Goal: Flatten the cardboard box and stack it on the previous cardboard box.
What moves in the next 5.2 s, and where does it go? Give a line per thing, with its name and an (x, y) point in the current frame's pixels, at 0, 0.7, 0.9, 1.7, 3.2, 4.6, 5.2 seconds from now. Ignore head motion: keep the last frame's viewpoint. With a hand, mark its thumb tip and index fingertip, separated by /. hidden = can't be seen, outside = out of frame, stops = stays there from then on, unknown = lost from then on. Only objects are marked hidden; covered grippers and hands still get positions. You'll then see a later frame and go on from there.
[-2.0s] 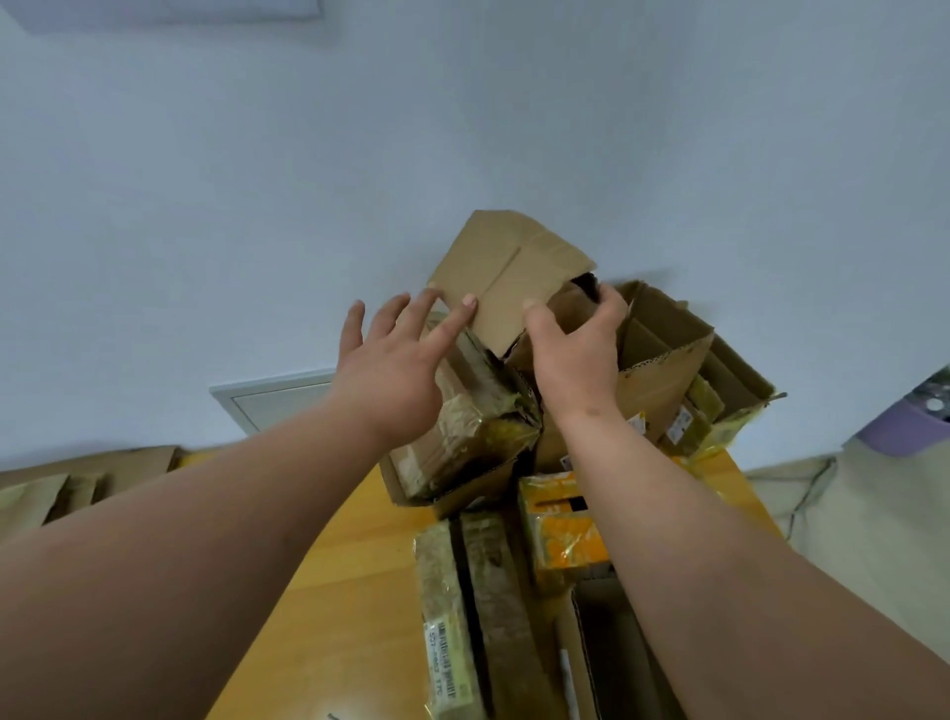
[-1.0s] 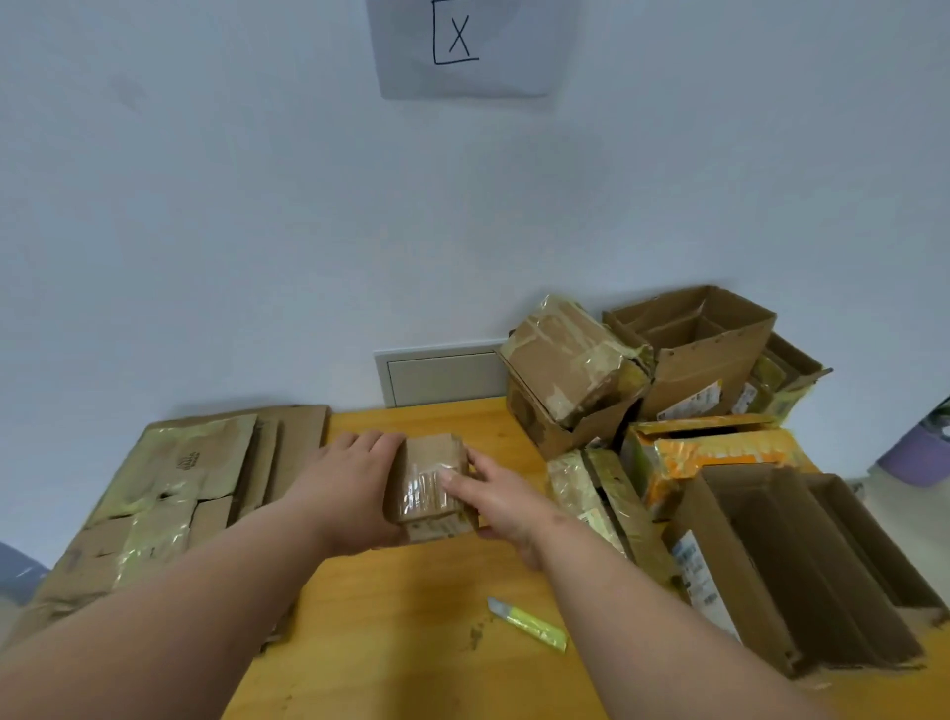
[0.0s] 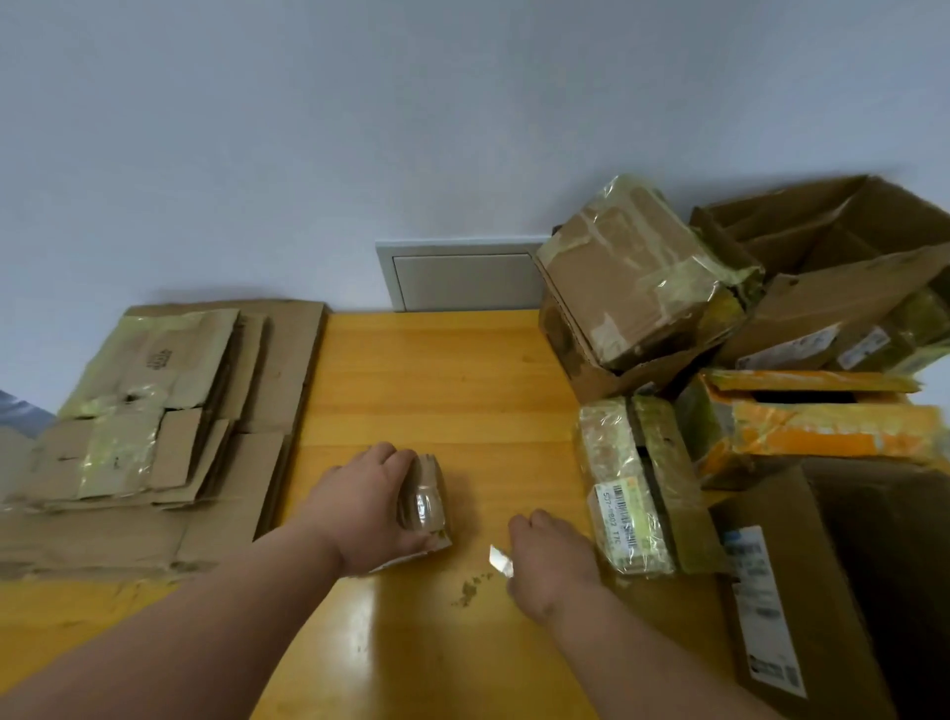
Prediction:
small brown cardboard box: (408, 512) (410, 516) (413, 514) (415, 515) (396, 528) (453, 543) (449, 531)
yellow utility knife: (508, 566) (488, 490) (480, 496) (468, 494) (481, 493) (482, 469) (490, 461)
left hand: (444, 538)/(420, 449) (438, 546)/(420, 456) (437, 548)/(420, 459) (438, 546)/(423, 461) (405, 559)/(402, 437) (434, 547)/(431, 443) (423, 548)/(415, 442)
right hand: (518, 571)/(514, 537) (483, 489)/(491, 492) (468, 491)/(471, 479) (458, 493)/(461, 476) (470, 494)/(472, 479) (471, 470)/(479, 453) (476, 463)/(473, 440)

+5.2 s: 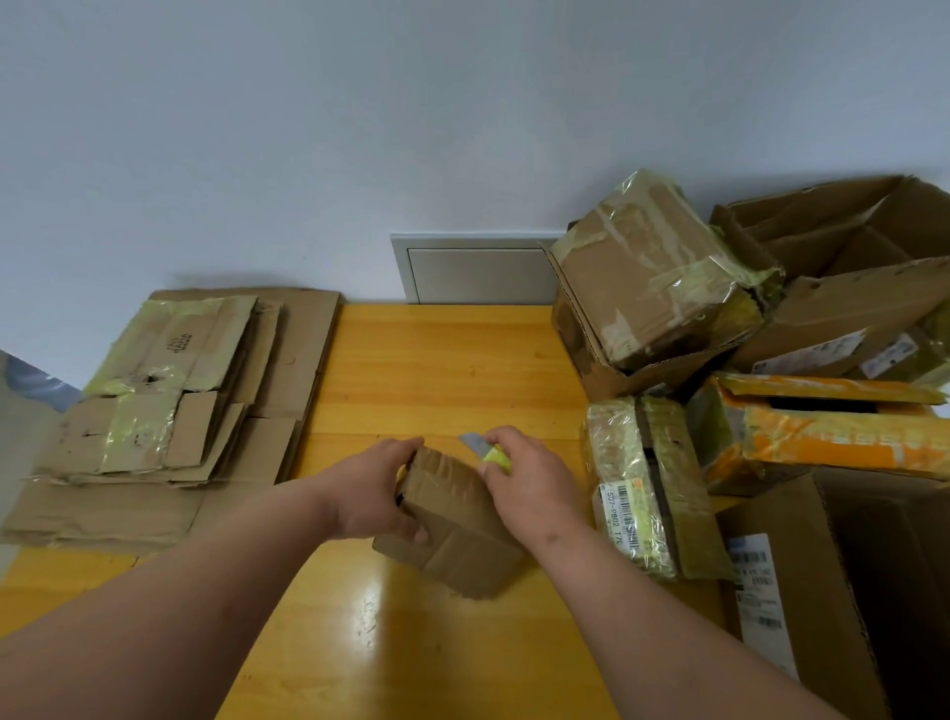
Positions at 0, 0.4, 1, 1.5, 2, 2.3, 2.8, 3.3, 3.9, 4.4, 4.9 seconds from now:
small brown cardboard box: (451, 523) (441, 484) (429, 482) (428, 488) (425, 494) (420, 490) (416, 489) (424, 491) stops
yellow utility knife: (494, 456) (469, 453) hidden hidden hidden hidden hidden hidden hidden (499, 491) (519, 506)
left hand: (425, 537)/(422, 433) (418, 515)/(417, 412) (413, 517)/(416, 416) (405, 527)/(419, 424) (392, 533)/(412, 433) (394, 530)/(416, 430) (393, 530)/(412, 433) (393, 531)/(413, 437) (385, 529)/(408, 436) (372, 537)/(388, 434) (431, 534)/(435, 440)
right hand: (481, 457)/(479, 434) (471, 449)/(453, 428) (461, 469)/(438, 459) (460, 480)/(435, 469) (468, 487)/(444, 479) (450, 483)/(431, 478) (444, 484)/(425, 473) (458, 488)/(441, 479) (491, 489)/(470, 484) (524, 495)/(494, 482) (544, 514)/(518, 502)

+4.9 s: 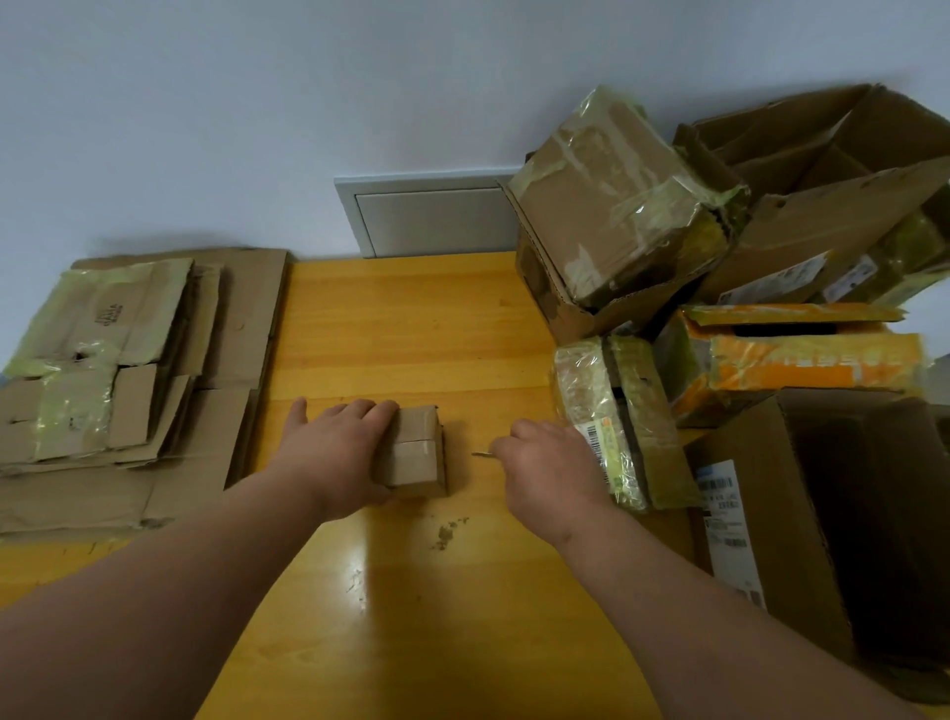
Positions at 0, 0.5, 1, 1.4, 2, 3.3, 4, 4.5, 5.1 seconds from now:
small brown cardboard box: (398, 450) (402, 450) (402, 451) (401, 452) (401, 451) (400, 453) (385, 469) (374, 465) (388, 474)
yellow utility knife: (490, 456) (476, 438) (462, 430) (457, 432) (464, 429) (465, 473) (481, 482) (493, 487) (493, 487)
left hand: (402, 491)/(399, 396) (406, 487)/(399, 396) (405, 488)/(398, 398) (404, 491)/(397, 403) (405, 492)/(397, 404) (402, 492)/(394, 386) (387, 444)/(373, 409) (345, 412)/(356, 400) (336, 474)/(356, 424)
right hand: (515, 461)/(489, 452) (465, 442)/(473, 430) (452, 432)/(458, 423) (445, 433)/(452, 429) (454, 429)/(458, 418) (451, 472)/(462, 469) (448, 430)/(458, 408) (398, 452)/(439, 421) (435, 466)/(445, 415)

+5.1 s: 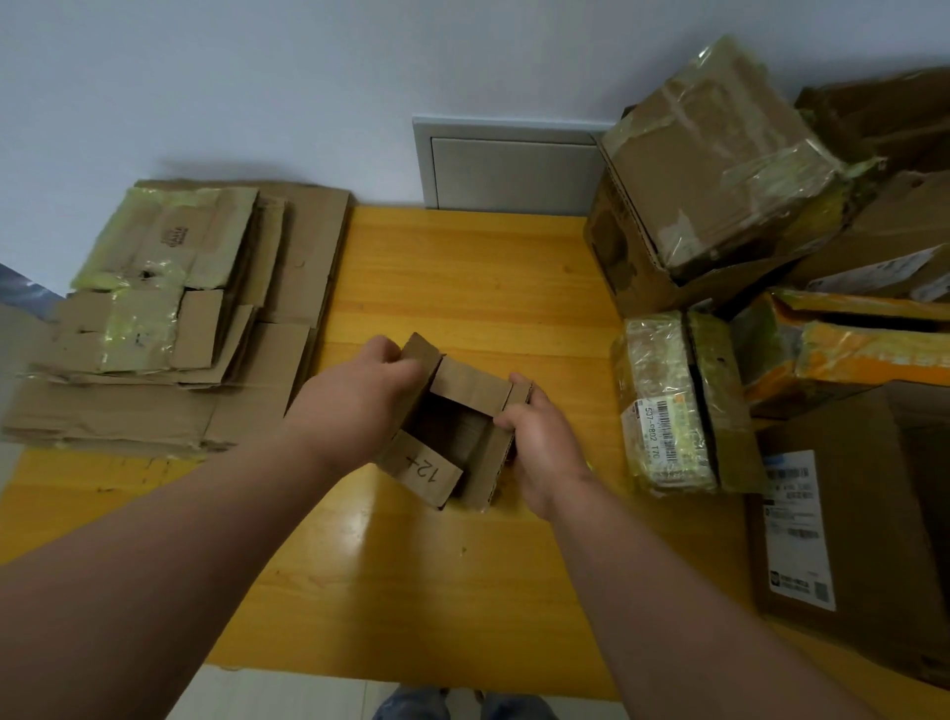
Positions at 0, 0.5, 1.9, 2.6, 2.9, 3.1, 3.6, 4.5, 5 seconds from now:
small brown cardboard box: (450, 425) (447, 437) (415, 405) (403, 407) (394, 417) (414, 405) (429, 371) (435, 384) (435, 389)
left hand: (400, 419)/(424, 371) (401, 448)/(419, 405) (350, 441)/(401, 314) (335, 415)/(380, 313) (312, 415)/(366, 309) (312, 386)/(336, 304) (375, 290)/(381, 285) (417, 328)/(381, 330) (433, 342)/(406, 343)
right hand: (497, 423)/(507, 374) (496, 425)/(489, 379) (478, 329)/(478, 350) (478, 338)/(485, 362) (463, 396)/(467, 350) (503, 381)/(496, 349) (504, 350)/(495, 352) (489, 408)/(492, 366) (489, 417)/(485, 376)

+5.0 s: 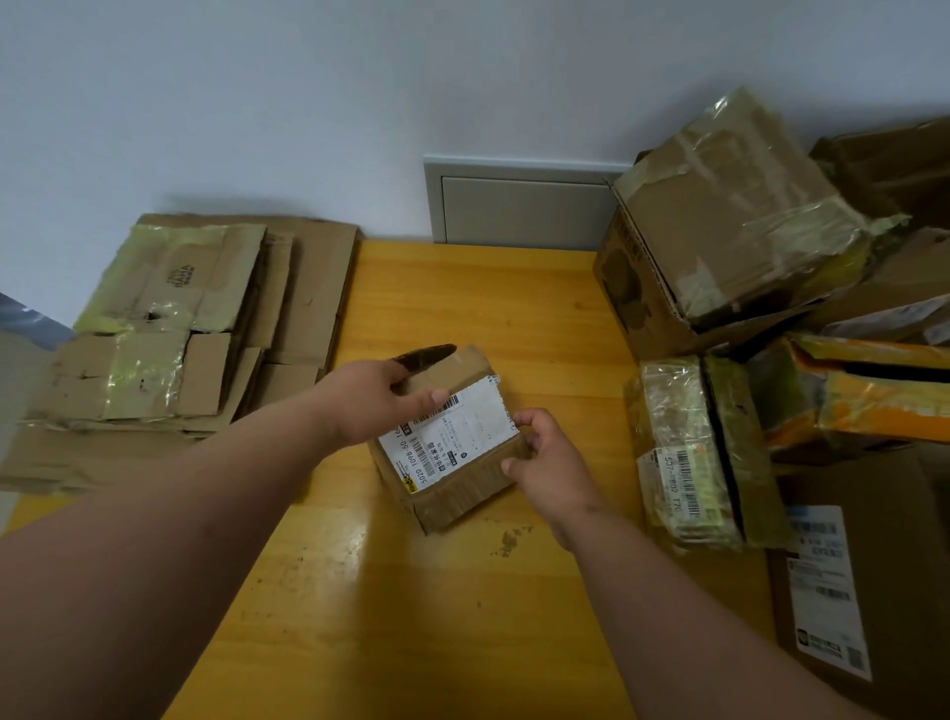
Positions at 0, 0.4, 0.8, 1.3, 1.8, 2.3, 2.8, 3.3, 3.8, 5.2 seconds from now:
small brown cardboard box: (450, 438) (448, 430) (459, 431) (457, 417) (453, 447) (449, 487) (432, 450) (431, 452) (443, 454) (445, 453)
left hand: (448, 393)/(419, 389) (449, 420)/(434, 378) (442, 437)/(459, 392) (429, 444)/(485, 398) (442, 432)/(474, 389) (438, 430)/(438, 363) (428, 490)/(418, 412) (422, 510)/(416, 405) (427, 508)/(434, 405) (422, 465)/(420, 409)
right hand: (504, 465)/(501, 424) (506, 472)/(510, 440) (527, 379)/(527, 388) (474, 411)/(520, 388) (513, 423)/(492, 434) (462, 448)/(470, 453) (488, 474)/(477, 458) (465, 406)/(486, 373) (482, 391)/(505, 382) (450, 485)/(461, 424)

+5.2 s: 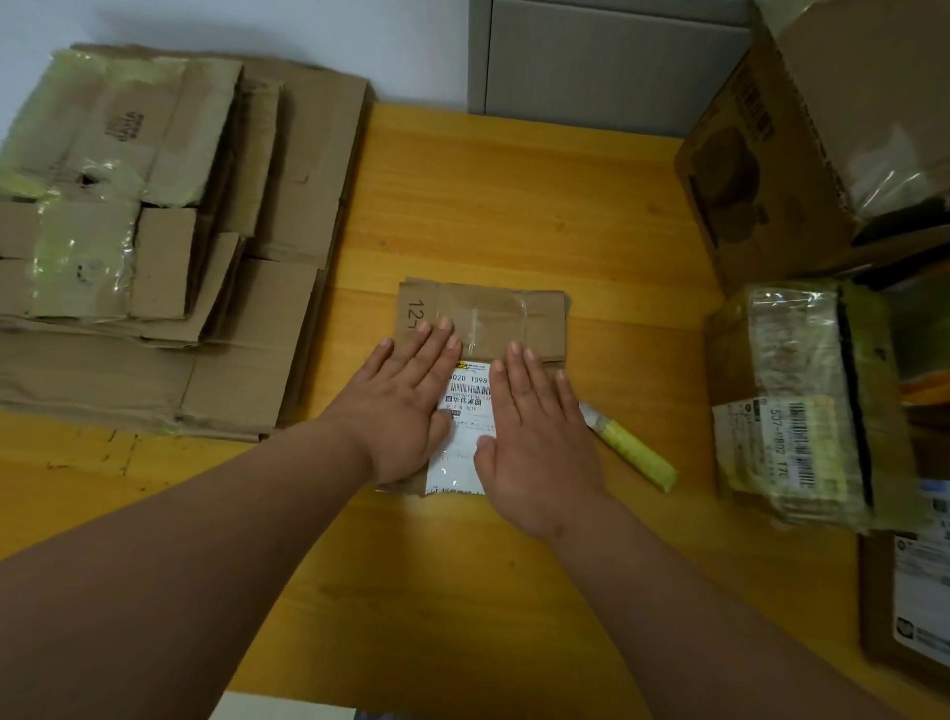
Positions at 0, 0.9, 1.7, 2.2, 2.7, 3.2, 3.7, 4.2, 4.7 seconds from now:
small brown cardboard box: (478, 386) (481, 386) (480, 389) (473, 393) (442, 331) (326, 290) (41, 203) (95, 192) (134, 202)
left hand: (449, 398)/(449, 329) (477, 406)/(468, 335) (486, 419)/(474, 326) (488, 420)/(459, 337) (526, 320)/(471, 300) (242, 229)/(226, 197) outside (92, 234)/(53, 131) (144, 255)/(128, 180)
right hand: (484, 424)/(499, 351) (473, 445)/(493, 372) (464, 432)/(506, 336) (497, 473)/(530, 395) (442, 397)/(457, 340) (435, 316)/(488, 224) (121, 241)/(176, 116) (114, 221)/(122, 125) (123, 258)/(173, 194)

